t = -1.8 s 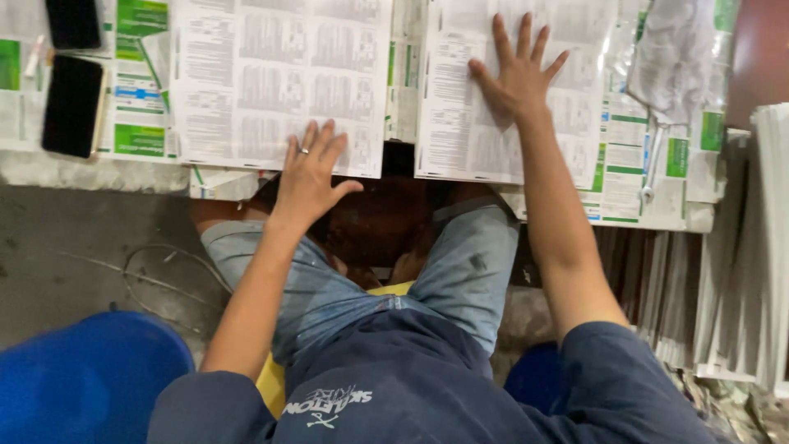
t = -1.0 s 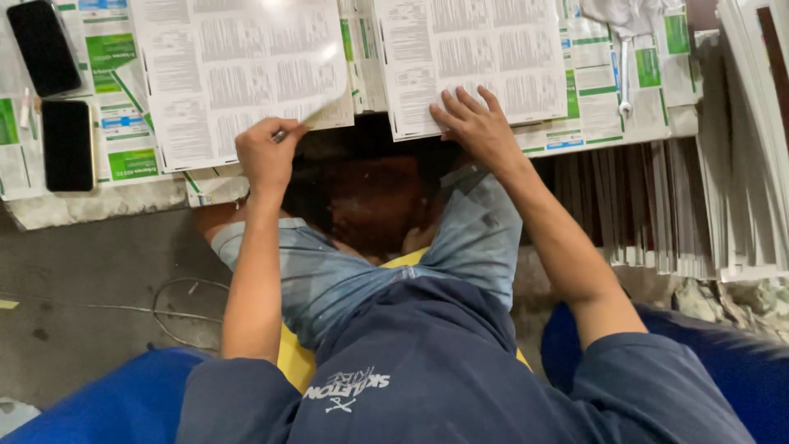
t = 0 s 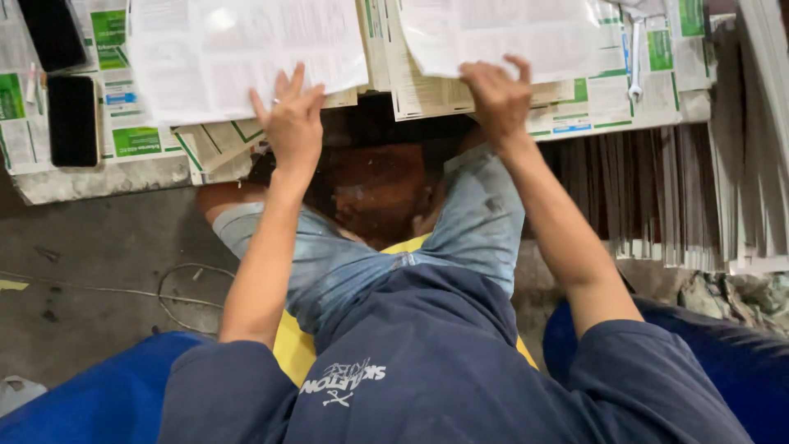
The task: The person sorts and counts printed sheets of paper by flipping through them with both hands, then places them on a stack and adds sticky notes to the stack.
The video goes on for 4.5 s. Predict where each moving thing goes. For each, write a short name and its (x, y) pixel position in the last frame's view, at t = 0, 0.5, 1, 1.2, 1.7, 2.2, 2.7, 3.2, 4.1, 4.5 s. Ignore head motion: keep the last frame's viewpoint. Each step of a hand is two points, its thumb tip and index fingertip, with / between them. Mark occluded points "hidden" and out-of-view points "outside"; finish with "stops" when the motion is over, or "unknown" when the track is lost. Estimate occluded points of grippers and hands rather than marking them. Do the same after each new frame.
printed paper sheet: (247, 43) outside outside hidden hidden hidden hidden hidden hidden hidden
printed paper sheet: (499, 27) (482, 6) outside outside outside hidden hidden hidden hidden hidden
printed paper sheet: hidden (252, 22) (252, 22) (252, 22) (274, 8) (267, 39) (254, 56) (217, 47) (244, 1) outside
printed paper sheet: hidden hidden hidden hidden hidden (490, 28) (486, 37) (493, 13) (477, 19) (472, 8)
left hand: (315, 89)/(321, 85) (311, 45)/(318, 35) outside (325, 27)/outside (329, 99)/(337, 82) (322, 84)/(322, 80) (304, 75)/(302, 72) (250, 29)/(249, 29) (289, 18)/(296, 19) outside
right hand: (471, 69)/(465, 69) (455, 115)/(467, 72) (448, 106)/(460, 60) (441, 72)/(455, 25) outside (470, 119)/(457, 81) (473, 109)/(464, 93) (499, 56)/(501, 55) (461, 119)/(473, 75) (451, 99)/(464, 54)

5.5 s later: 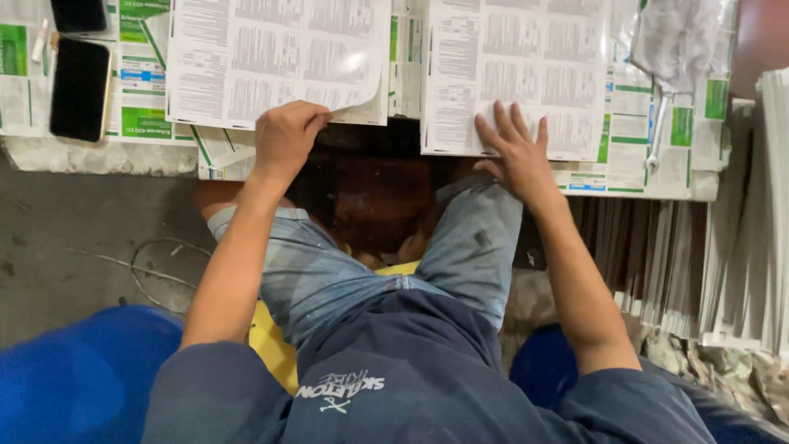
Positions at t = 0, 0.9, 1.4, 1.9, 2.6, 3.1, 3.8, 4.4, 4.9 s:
printed paper sheet: (277, 47) (259, 50) (275, 43) outside hidden hidden hidden hidden hidden
printed paper sheet: (515, 62) (523, 42) (531, 64) (520, 47) (516, 8) outside hidden hidden hidden
printed paper sheet: hidden hidden hidden (278, 73) (291, 43) (296, 37) (289, 73) (292, 79) (284, 30)
printed paper sheet: hidden hidden hidden hidden hidden hidden (527, 89) (531, 106) (523, 82)
left hand: (325, 116)/(325, 114) (299, 97)/(301, 91) (332, 104)/(338, 97) (323, 22)/(332, 12) (360, 134)/(354, 97) (352, 133)/(358, 106) (340, 106)/(338, 107) (348, 124)/(348, 125) (341, 42)/(340, 43)
right hand: (475, 163)/(480, 115) (536, 115)/(533, 110) (491, 159)/(497, 130) (471, 168)/(493, 123) (474, 68)/(495, 22) (468, 67)/(497, 14) (503, 165)/(488, 151) (495, 171)/(499, 152) (485, 172)/(507, 130)

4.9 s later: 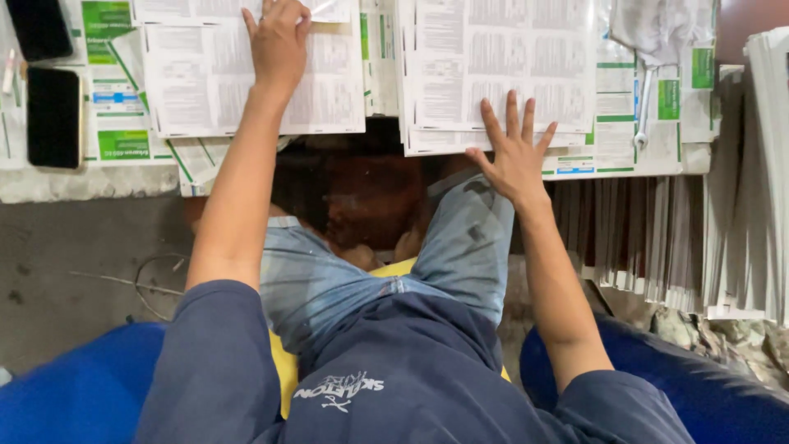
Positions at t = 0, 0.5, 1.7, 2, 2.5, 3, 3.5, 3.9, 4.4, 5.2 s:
printed paper sheet: (499, 49) (501, 29) hidden hidden hidden hidden hidden hidden hidden hidden
printed paper sheet: (253, 74) (253, 74) (264, 81) (206, 83) (256, 31) outside hidden hidden hidden hidden
printed paper sheet: hidden hidden (517, 85) (563, 86) (520, 53) (513, 30) outside outside hidden hidden
printed paper sheet: hidden hidden hidden hidden hidden (317, 4) (317, 4) outside (256, 90) (251, 170)
printed paper sheet: hidden hidden hidden hidden hidden hidden hidden hidden (497, 62) (501, 99)
left hand: (305, 20)/(305, 20) (343, 41)/(332, 13) (330, 100)/(325, 93) (281, 80)/(266, 68) (319, 71)/(320, 67) outside (346, 60)/(337, 34) (340, 136)/(334, 100) (316, 115)/(316, 110) (310, 117)/(300, 114)
right hand: (466, 149)/(486, 102) (463, 118)/(483, 69) (489, 149)/(480, 130) (552, 109)/(540, 105) (475, 156)/(490, 114) (471, 147)/(486, 104) (468, 77)/(484, 29) (474, 20)/outside (461, 174)/(462, 124) (483, 167)/(473, 154)

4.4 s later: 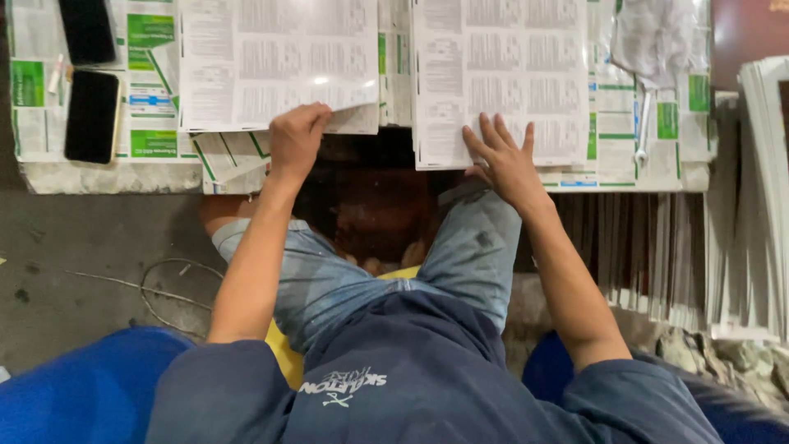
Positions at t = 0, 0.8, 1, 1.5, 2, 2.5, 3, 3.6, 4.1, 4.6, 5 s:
printed paper sheet: (279, 49) (269, 134) (266, 132) (254, 114) (297, 43) outside hidden hidden hidden hidden hidden
printed paper sheet: (499, 68) (503, 101) (503, 102) (533, 75) (518, 75) (512, 70) (506, 49) (506, 18) hidden hidden hidden
printed paper sheet: hidden hidden hidden hidden hidden (279, 54) (279, 54) (298, 51) (299, 72) (273, 74) (281, 55)
printed paper sheet: hidden hidden hidden hidden hidden hidden hidden hidden (507, 79) (552, 78) (507, 76)
left hand: (329, 114)/(328, 110) (323, 117)/(313, 115) (321, 112)/(313, 111) (300, 67)/(296, 66) (314, 84)/(318, 81) (315, 20)/(327, 12) (342, 82)/(330, 55) (353, 128)/(348, 106) (345, 119)/(340, 116) (320, 94)/(320, 89) (335, 97)/(338, 91)
right hand: (465, 175)/(467, 127) (486, 166)/(477, 153) (482, 162)/(482, 157) (527, 101)/(527, 93) (489, 152)/(494, 123) (485, 151)/(493, 118) (471, 106)/(494, 66) (465, 25)/outside (487, 150)/(483, 120) (549, 109)/(548, 113) (484, 150)/(484, 127)

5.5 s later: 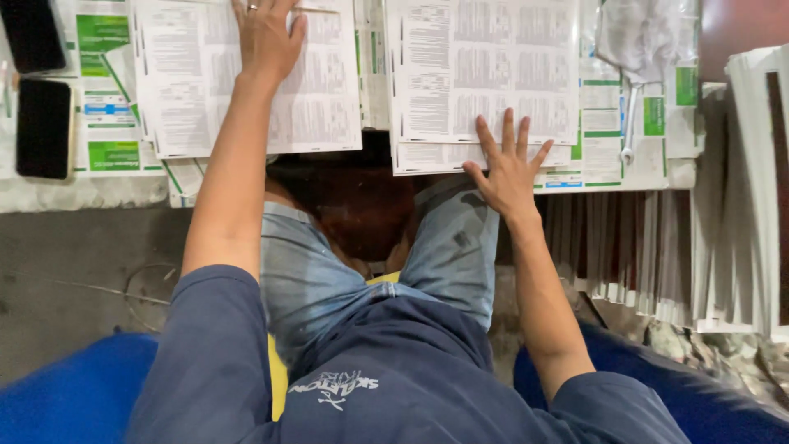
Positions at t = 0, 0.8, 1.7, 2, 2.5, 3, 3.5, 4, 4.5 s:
printed paper sheet: (487, 55) (484, 13) hidden hidden hidden hidden hidden hidden hidden
printed paper sheet: (253, 80) (253, 80) (257, 49) (250, 94) (238, 123) (181, 127) (244, 83) (244, 27) (256, 17)
printed paper sheet: hidden hidden (494, 59) (485, 100) (487, 132) (488, 110) (507, 100) (499, 91) (499, 73)
left hand: (303, 20)/(297, 1) (311, 11)/(298, 10) (311, 140)/(318, 132) (307, 144)/(303, 141) (291, 136)/(289, 135) (238, 103)/(243, 104) (303, 143)/(306, 138) (293, 55)/(300, 50) (322, 31)/outside
right hand: (463, 163)/(482, 120) (459, 74)/(480, 26) (441, 159)/(467, 96) (469, 186)/(459, 153) (470, 193)/(465, 177) (506, 161)/(506, 159) (496, 172)/(493, 152) (477, 171)/(479, 141) (460, 162)/(481, 120)

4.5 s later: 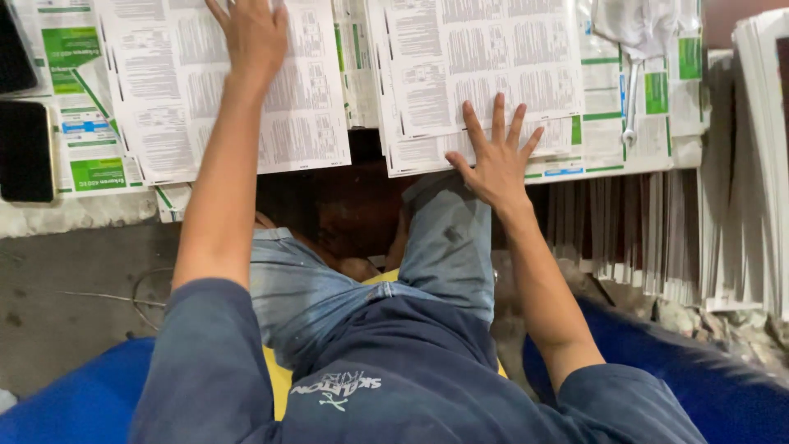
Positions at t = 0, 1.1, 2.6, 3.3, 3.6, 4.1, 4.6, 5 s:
printed paper sheet: (483, 52) outside hidden hidden hidden hidden hidden hidden
printed paper sheet: (232, 84) (229, 43) (196, 95) (196, 4) outside hidden hidden hidden
printed paper sheet: hidden hidden (479, 67) (475, 49) (457, 30) (473, 3) outside outside
printed paper sheet: hidden hidden hidden (211, 80) (211, 80) (211, 80) (205, 36) (197, 38)
left hand: (285, 17)/outside (309, 124)/(310, 120) (291, 127)/(284, 106) (274, 15)/(274, 0) outside (315, 117)/(294, 79) (289, 125)/(287, 119) (282, 114)/(276, 110)
right hand: (447, 153)/(468, 105) (430, 33)/outside (489, 139)/(485, 138) (458, 153)/(457, 139) (441, 169)/(454, 118) (442, 103)/(463, 45) (438, 43)/outside (434, 27)/outside

